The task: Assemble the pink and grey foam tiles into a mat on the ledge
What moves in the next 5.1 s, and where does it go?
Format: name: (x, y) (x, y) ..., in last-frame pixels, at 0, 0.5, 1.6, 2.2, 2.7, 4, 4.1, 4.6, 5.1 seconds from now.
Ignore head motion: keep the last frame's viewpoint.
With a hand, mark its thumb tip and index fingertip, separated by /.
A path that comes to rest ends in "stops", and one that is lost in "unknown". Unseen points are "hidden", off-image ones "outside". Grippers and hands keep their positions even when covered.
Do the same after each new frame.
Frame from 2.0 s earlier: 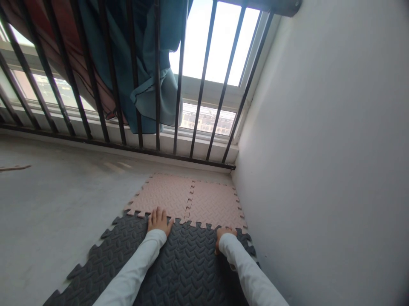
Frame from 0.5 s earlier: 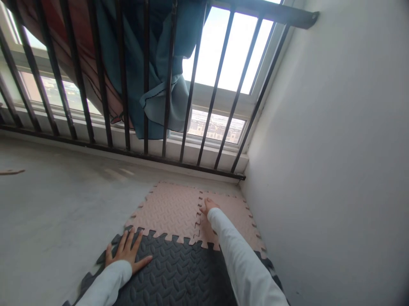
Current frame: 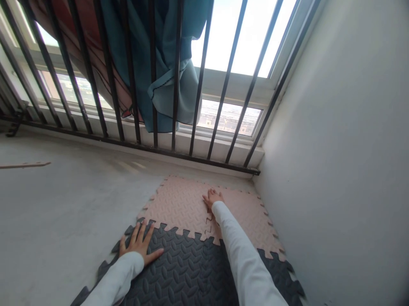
right hand: (204, 195)/(208, 190) (205, 197)/(209, 191) (207, 221)/(210, 193) (210, 234)/(207, 199) (205, 221)/(210, 201) (204, 248)/(201, 207) (204, 248)/(201, 206) (203, 243)/(205, 206) (201, 242)/(203, 207)

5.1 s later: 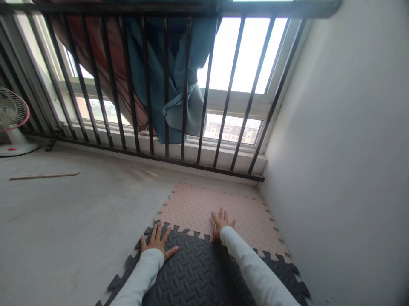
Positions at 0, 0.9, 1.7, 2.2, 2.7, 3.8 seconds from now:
dark grey foam tile: (170, 272) (170, 272) (170, 272) (170, 272) (155, 278) (150, 281)
left hand: (176, 243)/(170, 226) outside outside outside outside outside
right hand: (209, 243)/(211, 211) outside outside outside outside outside

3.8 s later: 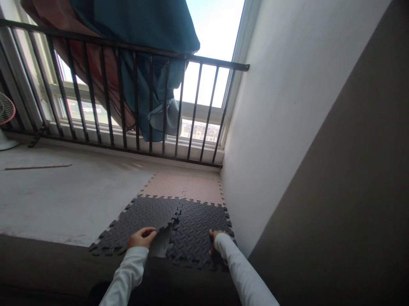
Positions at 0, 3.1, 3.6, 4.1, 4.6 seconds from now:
dark grey foam tile: (139, 222) outside (116, 199) (127, 223) (124, 223)
left hand: (154, 231)/(155, 230) outside (108, 228)/(109, 226) (136, 251)/(138, 250) (136, 252)/(136, 252)
right hand: (212, 258)/(209, 229) (160, 240)/(160, 233) (209, 237)/(208, 227) (209, 248)/(214, 230) (209, 249)/(213, 235)

